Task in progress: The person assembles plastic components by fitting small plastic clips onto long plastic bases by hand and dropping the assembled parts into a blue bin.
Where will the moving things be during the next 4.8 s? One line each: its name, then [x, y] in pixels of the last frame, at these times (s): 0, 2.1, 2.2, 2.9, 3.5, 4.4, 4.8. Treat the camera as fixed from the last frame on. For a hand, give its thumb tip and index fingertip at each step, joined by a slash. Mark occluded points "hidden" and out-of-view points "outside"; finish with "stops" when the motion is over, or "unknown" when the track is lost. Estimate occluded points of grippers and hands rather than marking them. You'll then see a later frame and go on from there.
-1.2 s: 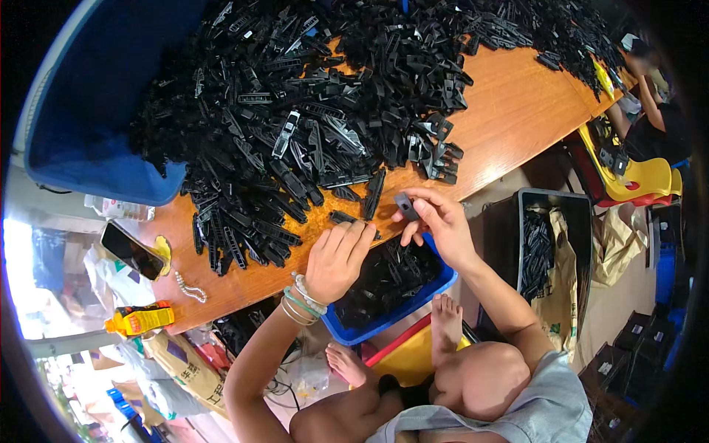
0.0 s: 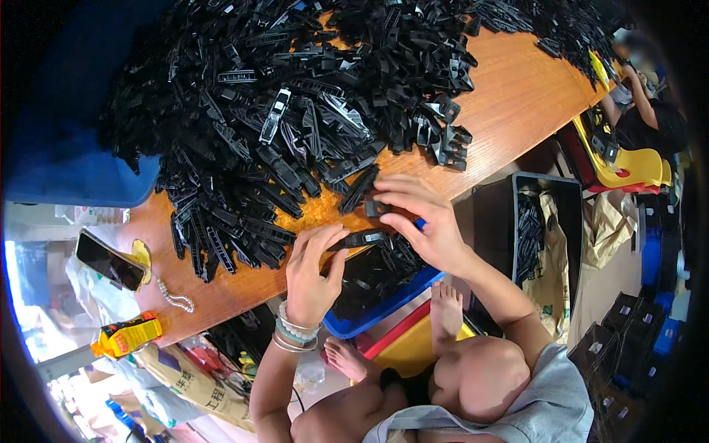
small black plastic clip: [377, 208] [369, 238] [367, 245] hidden hidden hidden hidden
long black plastic base: [358, 190] [358, 190] [358, 190] [374, 228] [362, 228] [358, 243] hidden
small black plastic clip: hidden hidden hidden [443, 148] [422, 188] [376, 239] hidden
long black plastic base: hidden hidden hidden [334, 181] [334, 181] [334, 181] [342, 201]
left hand: [341, 248]/[340, 229] [352, 254]/[345, 238] [354, 255]/[347, 238] [362, 236]/[358, 224] [352, 239]/[347, 227] [357, 246]/[346, 225] [344, 208]/[337, 188]
right hand: [382, 218]/[379, 197] [380, 247]/[372, 229] [378, 249]/[369, 232] [450, 166]/[452, 147] [424, 200]/[428, 177] [389, 249]/[379, 227] [418, 187]/[416, 177]

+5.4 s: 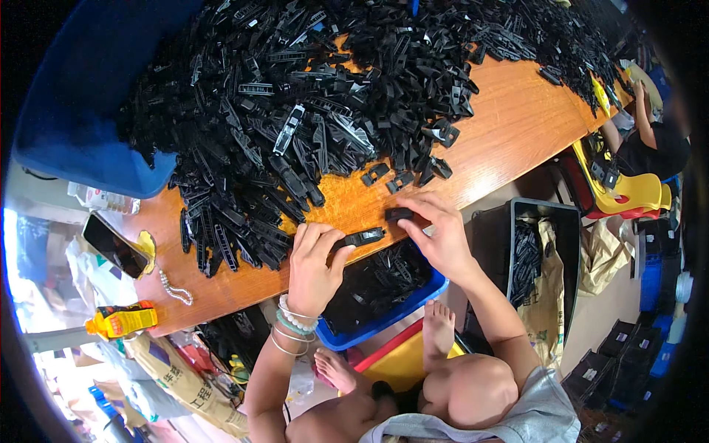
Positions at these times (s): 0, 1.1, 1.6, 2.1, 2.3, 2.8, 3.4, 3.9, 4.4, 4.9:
long black plastic base: [358, 239] [382, 256] hidden hidden hidden hidden hidden hidden hidden hidden
small black plastic clip: [399, 214] [394, 253] hidden hidden hidden hidden hidden hidden hidden hidden
long black plastic base: hidden hidden [297, 185] [354, 233] [357, 231] [350, 239] hidden hidden hidden hidden
small black plastic clip: [374, 174] [374, 174] [375, 172] [397, 210] [381, 224] [362, 234] hidden hidden hidden hidden
long black plastic base: hidden hidden hidden [313, 184] [313, 184] [313, 184] [343, 214] [372, 218] [374, 218] [374, 251]
small black plastic clip: hidden hidden hidden [400, 181] [400, 181] [400, 181] [400, 200] [416, 211] [394, 221] [386, 249]
left hand: [346, 246]/[337, 235] [345, 243]/[337, 226] [300, 217]/[307, 192] [346, 245]/[344, 228] [343, 246]/[337, 232] [351, 247]/[345, 232] [350, 226]/[329, 216] [369, 227]/[369, 206] [364, 227]/[361, 206] [360, 210]/[363, 191]
right hand: [399, 226]/[394, 203] [381, 260]/[376, 244] [382, 181]/[381, 176] [404, 203]/[390, 197] [381, 231]/[370, 216] [374, 246]/[362, 227] [399, 206]/[400, 184] [421, 205]/[406, 194] [402, 231]/[404, 212] [391, 259]/[388, 242]

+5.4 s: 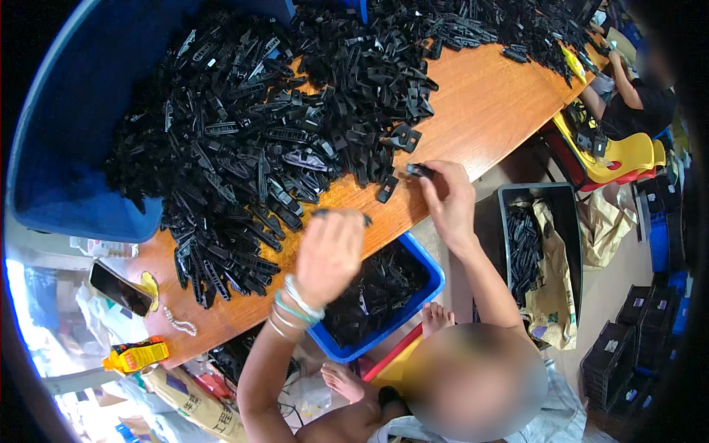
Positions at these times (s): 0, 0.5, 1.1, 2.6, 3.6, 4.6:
long black plastic base: [341, 217] [358, 241] [364, 237] hidden hidden hidden
small black plastic clip: [420, 171] [381, 231] [380, 233] hidden hidden hidden
small black plastic clip: [387, 188] [387, 188] [387, 188] [363, 242] hidden hidden
long black plastic base: hidden hidden hidden hidden [290, 196] [359, 236]
small black plastic clip: hidden hidden hidden hidden [386, 171] [379, 233]
left hand: [350, 235]/[352, 213] [341, 246]/[341, 236] [342, 246]/[343, 235] [334, 260]/[330, 247] [304, 219]/[291, 210] [344, 245]/[338, 232]
right hand: [420, 183]/[425, 166] [387, 243]/[379, 223] [395, 239]/[387, 226] [374, 250]/[364, 230] [391, 178]/[387, 166] [388, 241]/[382, 222]

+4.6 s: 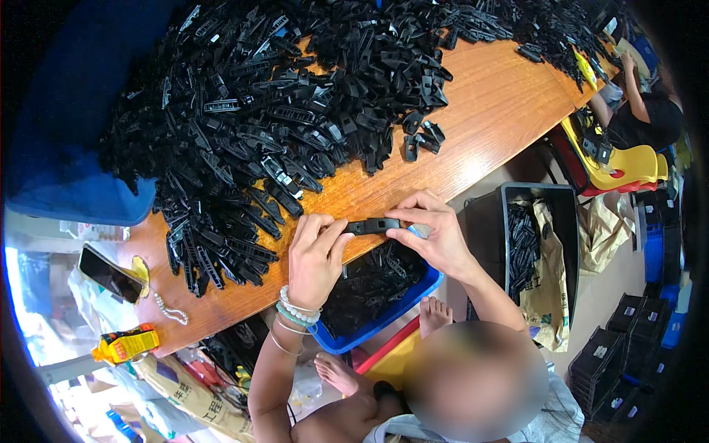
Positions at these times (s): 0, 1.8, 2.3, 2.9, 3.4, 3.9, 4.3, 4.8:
small black plastic clip: [428, 143] [429, 149] [375, 232] [360, 239] hidden hidden hidden hidden
long black plastic base: hidden hidden hidden hidden [310, 211] [348, 248] stops
small black plastic clip: [410, 147] [410, 147] [410, 147] [410, 147] [413, 156] [368, 244] stops
left hand: [348, 236]/[342, 222] [335, 245]/[330, 230] [336, 246]/[334, 231] [340, 247]/[338, 231] [330, 236]/[320, 220] [329, 258]/[330, 242] [332, 259]/[331, 243] [335, 259]/[332, 244]
right hand: [393, 235]/[389, 214] [428, 162]/[433, 138] [389, 242]/[380, 223] [371, 254]/[364, 240] [412, 159]/[416, 144] [377, 250]/[364, 231] stops

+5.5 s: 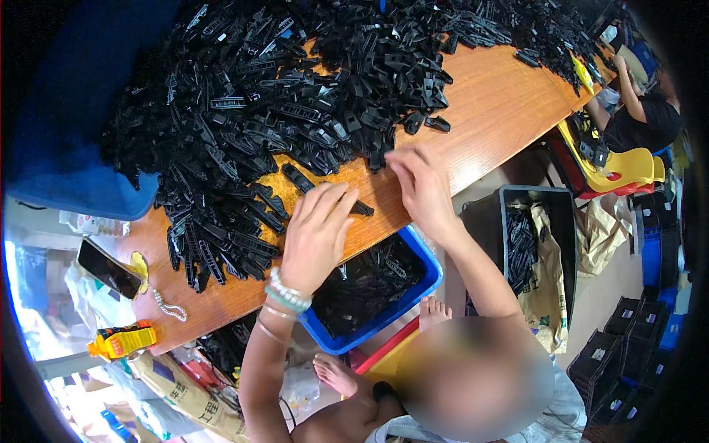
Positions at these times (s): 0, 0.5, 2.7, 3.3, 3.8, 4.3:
long black plastic base: [349, 204] [350, 221] hidden hidden hidden hidden
long black plastic base: [300, 181] [300, 181] [350, 232] [352, 233] [352, 233] [342, 235]
small black plastic clip: hidden hidden [388, 149] [396, 155] [394, 160] [372, 220]
left hand: [351, 221]/[352, 194] [344, 231]/[335, 212] [334, 242]/[331, 227] [338, 243]/[334, 230] [338, 244]/[332, 229] [350, 229]/[357, 210]
right hand: [386, 174]/[384, 163] [403, 185]/[400, 162] [383, 165]/[381, 139] [399, 157]/[404, 138] [397, 157]/[400, 151] [371, 233]/[364, 209]

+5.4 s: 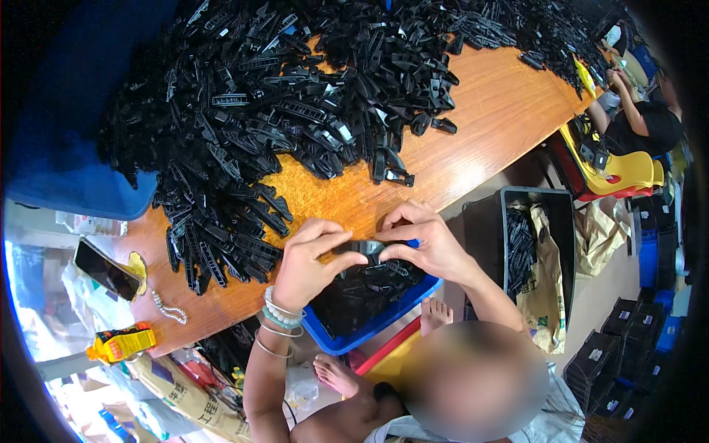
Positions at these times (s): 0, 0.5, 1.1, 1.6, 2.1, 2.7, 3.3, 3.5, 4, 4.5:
long black plastic base: [378, 161] [378, 161] [368, 232] [374, 235] [367, 262] hidden hidden hidden hidden hidden
small black plastic clip: [400, 177] [411, 186] [398, 225] [396, 233] [381, 256] hidden hidden hidden hidden hidden
long black plastic base: hidden hidden hidden hidden hidden [322, 216] [352, 234] [351, 234] hidden hidden
small black plastic clip: hidden [410, 163] [410, 163] [410, 163] [410, 163] [414, 181] [371, 228] [367, 229] hidden hidden
long black plastic base: hidden hidden hidden hidden hidden [330, 173] [330, 173] [330, 173] [330, 174] [348, 217]
small black plastic clip: hidden hidden hidden hidden hidden [397, 141] [397, 141] [397, 141] [404, 140] [398, 190]
left hand: [352, 246]/[348, 234] [380, 194]/[379, 173] [357, 239]/[353, 227] [355, 241]/[353, 230] [353, 225]/[351, 210] [333, 234]/[325, 221] [332, 248]/[334, 232] [335, 249]/[336, 233] [334, 208]/[331, 181] [341, 228]/[334, 205]
right hand: [382, 248]/[381, 235] [414, 194]/[417, 186] [406, 233]/[401, 212] [402, 244]/[399, 225] [398, 252]/[387, 231] [415, 185]/[408, 169] [379, 232]/[368, 215] [374, 236]/[362, 222] [392, 164]/[393, 154] [404, 187]/[390, 182]

